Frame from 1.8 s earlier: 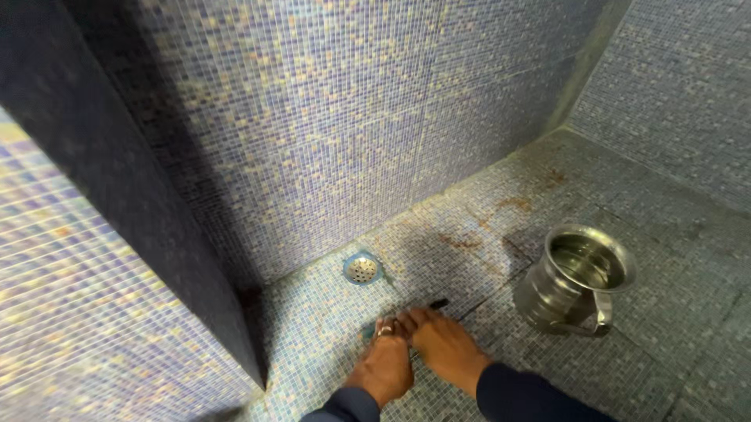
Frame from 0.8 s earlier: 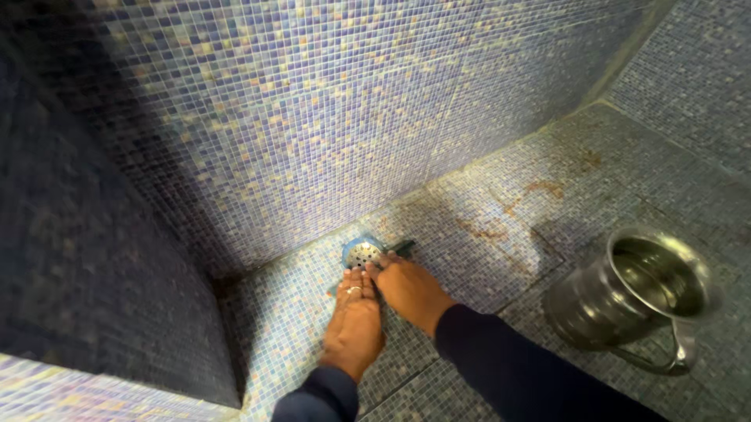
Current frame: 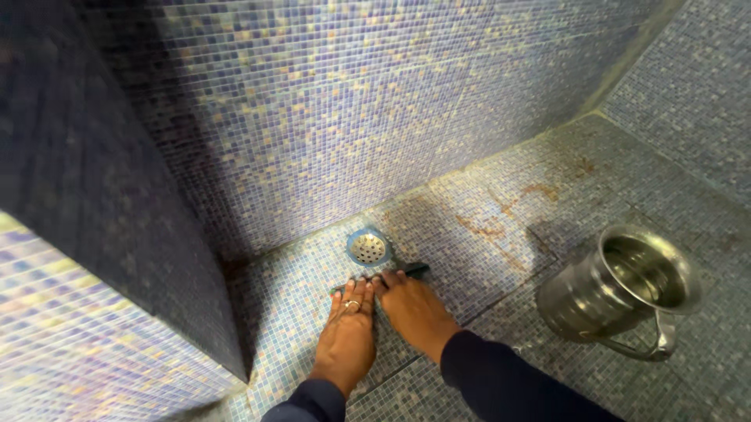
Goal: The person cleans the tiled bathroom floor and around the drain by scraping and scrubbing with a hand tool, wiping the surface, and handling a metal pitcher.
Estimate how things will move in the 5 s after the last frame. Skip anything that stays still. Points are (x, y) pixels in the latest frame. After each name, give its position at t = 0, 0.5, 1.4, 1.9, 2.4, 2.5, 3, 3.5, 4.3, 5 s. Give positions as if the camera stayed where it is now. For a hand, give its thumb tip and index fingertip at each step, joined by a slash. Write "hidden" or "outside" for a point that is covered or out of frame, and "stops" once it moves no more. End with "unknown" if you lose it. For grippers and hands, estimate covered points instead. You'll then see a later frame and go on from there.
teal squeegee head: (381, 280) (301, 330) (393, 272) (493, 315) (431, 266) (414, 256) (403, 242) (403, 243) (406, 241) (390, 245)
left hand: (360, 328)/(367, 283) (305, 329)/(271, 298) (391, 297)/(383, 261) (418, 328)/(408, 275) (384, 330)/(352, 265) stops
right hand: (391, 298)/(381, 277) (305, 339)/(304, 330) (393, 257)/(399, 260) (496, 303)/(514, 302) (428, 258)/(440, 245) (412, 249)/(422, 234) (397, 244)/(392, 235) (395, 248)/(384, 238) (395, 245)/(386, 241) (391, 252)/(382, 242)

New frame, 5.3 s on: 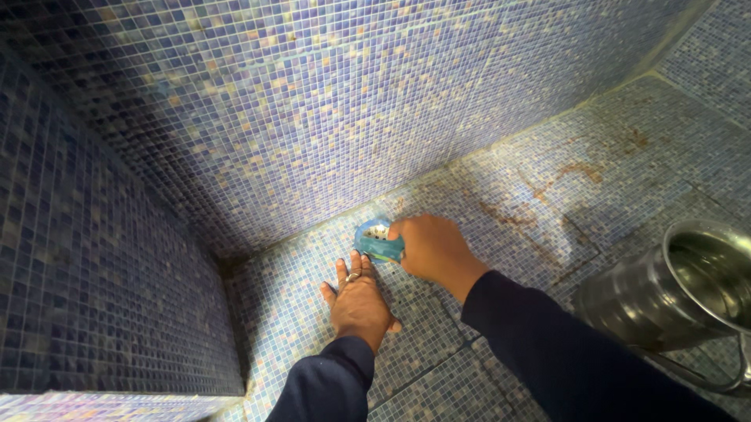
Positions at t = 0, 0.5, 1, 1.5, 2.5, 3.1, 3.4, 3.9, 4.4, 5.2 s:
teal squeegee head: (405, 251) (413, 243) (415, 266) (396, 322) (386, 311) stops
steel pitcher: (671, 295) (671, 295) (671, 295) (671, 295) (671, 295) (687, 281) (623, 252) (571, 253) (568, 255) (551, 259)
right hand: (404, 253)/(395, 235) (405, 244)/(406, 236) (409, 274)/(403, 254) (400, 319)/(415, 285) (677, 220)/(664, 186) (688, 229)/(661, 218) (610, 190)/(600, 179) (567, 187)/(556, 174) (568, 189)/(560, 175) (563, 190)/(556, 181)

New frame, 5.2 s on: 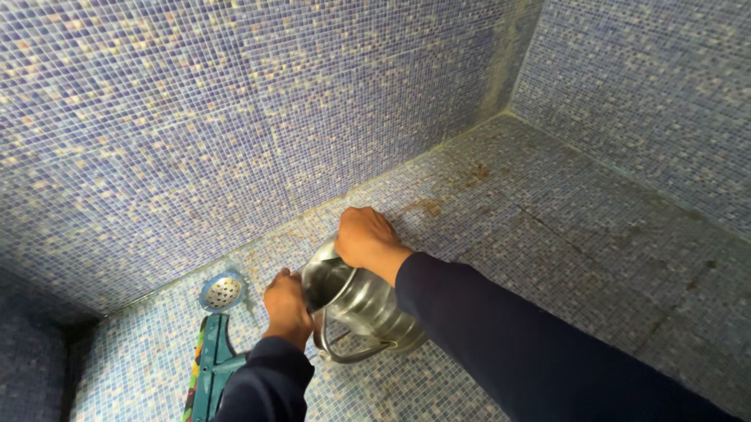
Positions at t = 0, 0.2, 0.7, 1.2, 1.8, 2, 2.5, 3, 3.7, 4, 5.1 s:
teal squeegee head: (211, 369) (211, 369) (211, 369) (211, 369) (211, 369) (211, 369) (216, 370) (262, 349) (281, 360) (226, 340) (139, 359)
steel pitcher: (361, 300) (376, 292) (421, 283) (431, 283) (449, 287) stops
left hand: (291, 270)/(295, 267) (312, 260)/(311, 251) (377, 242)/(385, 231) (386, 241)/(394, 241) (245, 272)/(264, 275) (215, 306)/(228, 304) (217, 367)/(228, 355) (249, 350)/(261, 341) (261, 366)/(274, 345) (220, 360)/(227, 337) (133, 363)/(142, 345)
right hand: (347, 240)/(350, 231) (369, 234)/(369, 220) (434, 236)/(423, 218) (439, 220)/(432, 216) (249, 263)/(260, 259) (216, 298)/(224, 297) (211, 380)/(240, 357) (262, 346)/(282, 326) (281, 353)/(298, 330) (223, 341)/(230, 317) (143, 369)/(133, 352)

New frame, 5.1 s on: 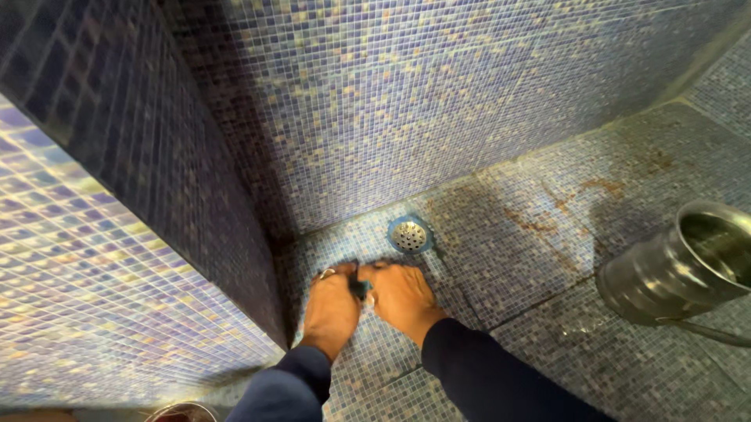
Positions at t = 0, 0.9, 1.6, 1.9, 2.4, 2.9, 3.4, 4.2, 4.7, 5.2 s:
teal squeegee head: (360, 288) (318, 277) (363, 262) (409, 269) (536, 322) (451, 265) (534, 218) (518, 226) (470, 202) (471, 217)
left hand: (354, 291)/(355, 276) (348, 338)/(314, 308) (384, 310)/(353, 251) (415, 319)/(390, 253) (474, 356)/(461, 291) (457, 326)/(442, 269) (520, 267)/(492, 224) (507, 288)/(483, 263) (470, 271)/(450, 242) (443, 264)/(424, 236)
right hand: (372, 297)/(360, 280) (320, 290)/(315, 277) (363, 255)/(364, 240) (405, 261)/(414, 250) (539, 313)/(552, 313) (448, 259)/(461, 252) (524, 203)/(532, 208) (497, 231)/(496, 237) (463, 202)/(462, 206) (453, 221)/(455, 203)

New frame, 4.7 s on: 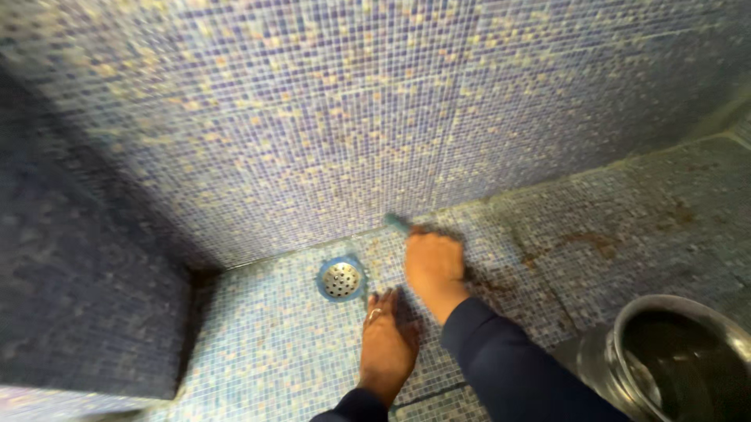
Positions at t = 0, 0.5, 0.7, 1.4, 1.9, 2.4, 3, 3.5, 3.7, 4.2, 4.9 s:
teal squeegee head: (428, 244) (429, 260) (376, 269) (257, 259) (302, 272) (257, 348) (349, 303) (429, 264) (385, 263) (353, 248) (365, 331)
left hand: (409, 328)/(393, 290) (380, 315)/(364, 278) (344, 322)/(328, 283) (243, 344)/(200, 301) (303, 351)/(263, 317) (274, 361)/(235, 329) (351, 365)/(341, 322) (356, 358)/(337, 316) (348, 356)/(327, 307) (345, 370)/(305, 300) (334, 375)/(312, 322)
right hand: (418, 244)/(421, 246) (408, 262)/(416, 241) (363, 276)/(363, 251) (264, 267)/(240, 260) (312, 274)/(291, 280) (241, 342)/(243, 328) (341, 293)/(350, 281) (415, 260)/(419, 262) (375, 276)/(376, 277) (357, 248)/(349, 241) (386, 332)/(353, 320)

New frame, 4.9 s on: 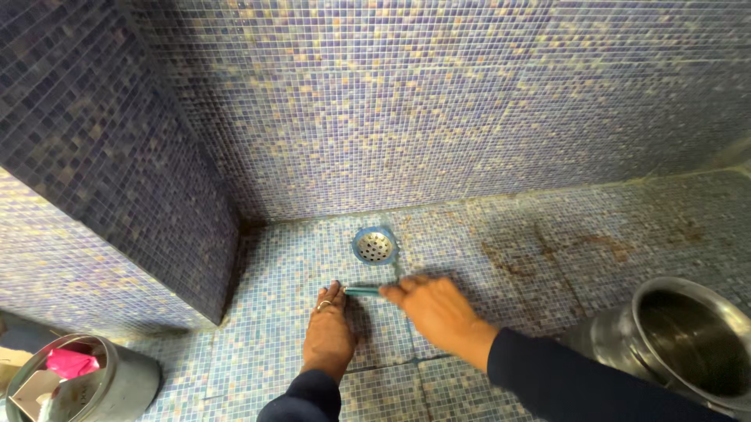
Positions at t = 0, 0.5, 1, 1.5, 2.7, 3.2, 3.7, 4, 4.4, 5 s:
teal squeegee head: (395, 292) (395, 259) (425, 243) (404, 249) (402, 253) (400, 252) (333, 301) (303, 302) (386, 260) (441, 240)
left hand: (356, 336)/(342, 286) (357, 338)/(342, 284) (353, 309)/(350, 275) (356, 298)/(346, 267) (351, 302)/(345, 270) (351, 303)/(346, 269) (342, 344)/(301, 288) (306, 347)/(279, 310) (353, 345)/(330, 293) (378, 335)/(348, 267)
right hand: (415, 295)/(386, 281) (406, 276)/(383, 254) (419, 236)/(408, 227) (400, 249)/(386, 234) (411, 247)/(390, 230) (409, 249)/(391, 234) (334, 300)/(333, 278) (297, 304)/(298, 285) (383, 252)/(395, 243) (438, 246)/(439, 238)

